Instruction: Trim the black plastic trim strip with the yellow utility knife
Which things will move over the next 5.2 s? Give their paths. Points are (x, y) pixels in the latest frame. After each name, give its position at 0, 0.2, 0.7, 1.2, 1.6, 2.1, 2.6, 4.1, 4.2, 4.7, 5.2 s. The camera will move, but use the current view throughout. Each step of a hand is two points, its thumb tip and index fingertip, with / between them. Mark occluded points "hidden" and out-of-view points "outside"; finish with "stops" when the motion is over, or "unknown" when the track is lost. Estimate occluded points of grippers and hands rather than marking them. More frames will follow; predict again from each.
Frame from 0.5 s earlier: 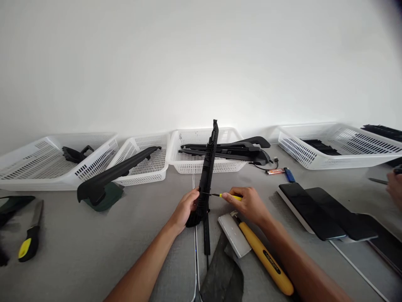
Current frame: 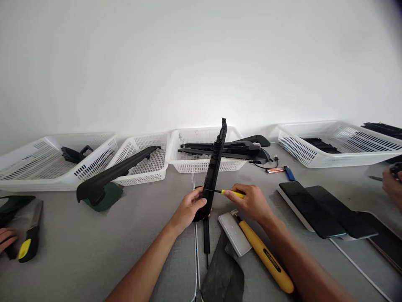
black plastic trim strip: (213, 169) (213, 169) (208, 165) (203, 165) (200, 161) (198, 160) (199, 159) (195, 157) stops
yellow utility knife: (231, 193) (231, 194) (229, 195) (229, 200) (225, 199) (221, 199) (222, 197) (217, 195) (218, 195) (220, 196) (221, 196)
left hand: (209, 199)/(211, 190) (210, 198)/(210, 190) (206, 194)/(207, 185) (196, 186)/(201, 181) (205, 192)/(201, 180) (205, 192)/(202, 186) (205, 191)/(202, 187) (203, 188)/(199, 184) stops
right hand: (222, 192)/(233, 201) (224, 190)/(235, 201) (223, 192)/(234, 203) (221, 197)/(234, 207) (219, 200)/(226, 202) (245, 188)/(245, 186) (354, 226)/(361, 216) (217, 203)/(210, 189) (221, 202)/(215, 190) (350, 229)/(352, 214) (347, 229)/(351, 212)

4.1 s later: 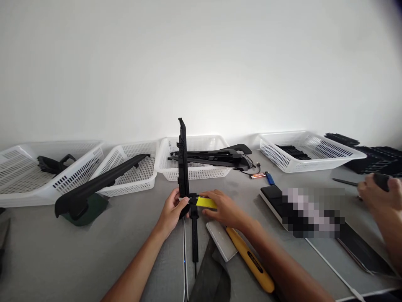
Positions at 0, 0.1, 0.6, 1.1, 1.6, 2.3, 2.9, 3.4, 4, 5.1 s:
yellow utility knife: (205, 202) (206, 203) (208, 203) (208, 203) (207, 206) (216, 202) (215, 207) (215, 208) (211, 207) (217, 198)
left hand: (190, 196)/(188, 192) (191, 196)/(188, 192) (191, 196)/(189, 193) (191, 197)/(189, 192) (192, 198)/(190, 194) (184, 195)/(188, 189) (186, 196)/(189, 189) (185, 195)/(188, 187) (183, 190)/(190, 197) (193, 209)/(195, 196)
right hand: (205, 211)/(198, 197) (209, 209)/(203, 198) (318, 226)/(320, 213) (315, 227)/(318, 211) (212, 213)/(204, 198) (217, 205)/(212, 204) (215, 209)/(210, 210) (214, 208)/(210, 210) (211, 210)/(207, 211) (218, 201)/(218, 208)

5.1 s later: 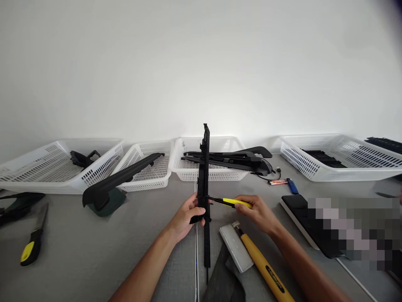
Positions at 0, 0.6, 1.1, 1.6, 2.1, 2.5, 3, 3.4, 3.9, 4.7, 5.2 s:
black plastic trim strip: (203, 173) (204, 178) (202, 179) (204, 176) (206, 176) (206, 175) (205, 176) (205, 175) (203, 175) (195, 170) (197, 171)
left hand: (207, 211)/(209, 198) (208, 206)/(210, 204) (209, 205)/(212, 201) (209, 204)/(212, 197) (209, 204)/(212, 201) (210, 205)/(212, 197) (209, 204)/(211, 197) (210, 213)/(211, 200) (210, 214)/(211, 197) (206, 199)/(204, 200) (207, 200)/(204, 200)
right hand: (233, 206)/(233, 213) (234, 203)/(238, 213) (235, 202)/(239, 213) (233, 207)/(238, 217) (235, 204)/(241, 214) (232, 207)/(239, 215) (233, 205)/(240, 214) (232, 206)/(239, 215) (233, 206)/(239, 215) (312, 212)/(315, 198) (360, 252)/(361, 236)

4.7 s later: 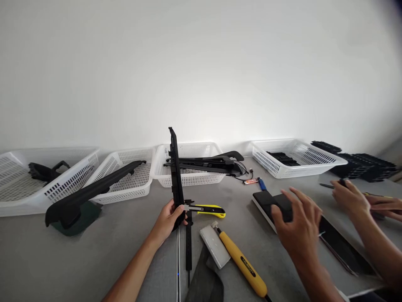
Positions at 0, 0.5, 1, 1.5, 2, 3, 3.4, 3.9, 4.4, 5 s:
black plastic trim strip: (176, 176) (178, 177) (178, 176) (178, 177) (178, 177) (186, 181) (189, 183) (189, 186) (188, 190) (188, 203)
yellow utility knife: (207, 210) (209, 210) (209, 209) (209, 209) (209, 210) (203, 205) (204, 201) (206, 197) (206, 202) (210, 199)
left hand: (187, 204)/(186, 205) (188, 204)/(186, 204) (188, 204)/(186, 205) (188, 204)/(186, 205) (188, 204)/(187, 205) (194, 213)/(191, 206) (191, 209)/(192, 206) (193, 211)/(191, 202) (190, 209)/(188, 199) (190, 206)/(192, 216)
right hand: (272, 205)/(275, 193) (307, 232)/(309, 220) (300, 233)/(300, 219) (300, 232)/(300, 220) (265, 222)/(265, 208) (198, 207)/(195, 201) (199, 200)/(197, 197) (201, 196)/(198, 194) (201, 199)/(199, 200) (204, 195)/(201, 195)

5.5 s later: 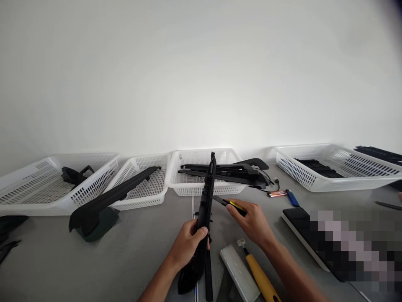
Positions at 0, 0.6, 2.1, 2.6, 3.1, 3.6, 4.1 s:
black plastic trim strip: (204, 217) (204, 236) (195, 269) (192, 264) (199, 269) stops
yellow utility knife: (234, 206) (225, 219) (225, 216) (227, 215) (224, 217) (226, 217) (230, 218)
left hand: (210, 226)/(208, 233) (208, 222)/(214, 226) (206, 225)/(210, 231) (203, 222)/(207, 227) (210, 229)/(213, 233) stops
right hand: (226, 206)/(222, 204) (219, 215)/(214, 214) (217, 215)/(214, 217) (218, 214)/(222, 223) (218, 216)/(220, 223) (220, 218)/(219, 219) (222, 218)/(220, 219)

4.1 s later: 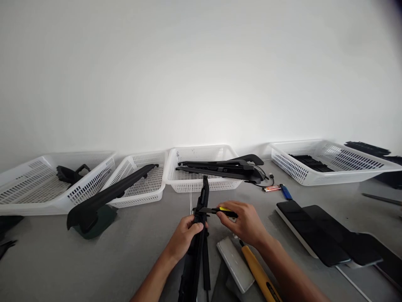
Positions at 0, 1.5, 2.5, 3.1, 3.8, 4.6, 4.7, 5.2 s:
black plastic trim strip: (193, 258) (197, 264) (189, 262) (190, 262) (192, 256) (194, 250) (194, 250) (190, 251)
yellow utility knife: (225, 211) (227, 208) (227, 211) (221, 206) (223, 205) (227, 203) (227, 203) (216, 213)
left hand: (204, 223)/(208, 227) (199, 212)/(199, 200) (202, 226)/(206, 217) (199, 216)/(202, 208) (197, 211)/(200, 201) (196, 212)/(196, 203) (196, 212)/(197, 203) (195, 208)/(199, 204)
right hand: (218, 211)/(217, 212) (219, 207)/(216, 205) (221, 207)/(221, 209) (216, 208)/(208, 200) (218, 205)/(210, 199) (221, 204)/(214, 199) (222, 203)/(214, 198) (214, 212)/(207, 204)

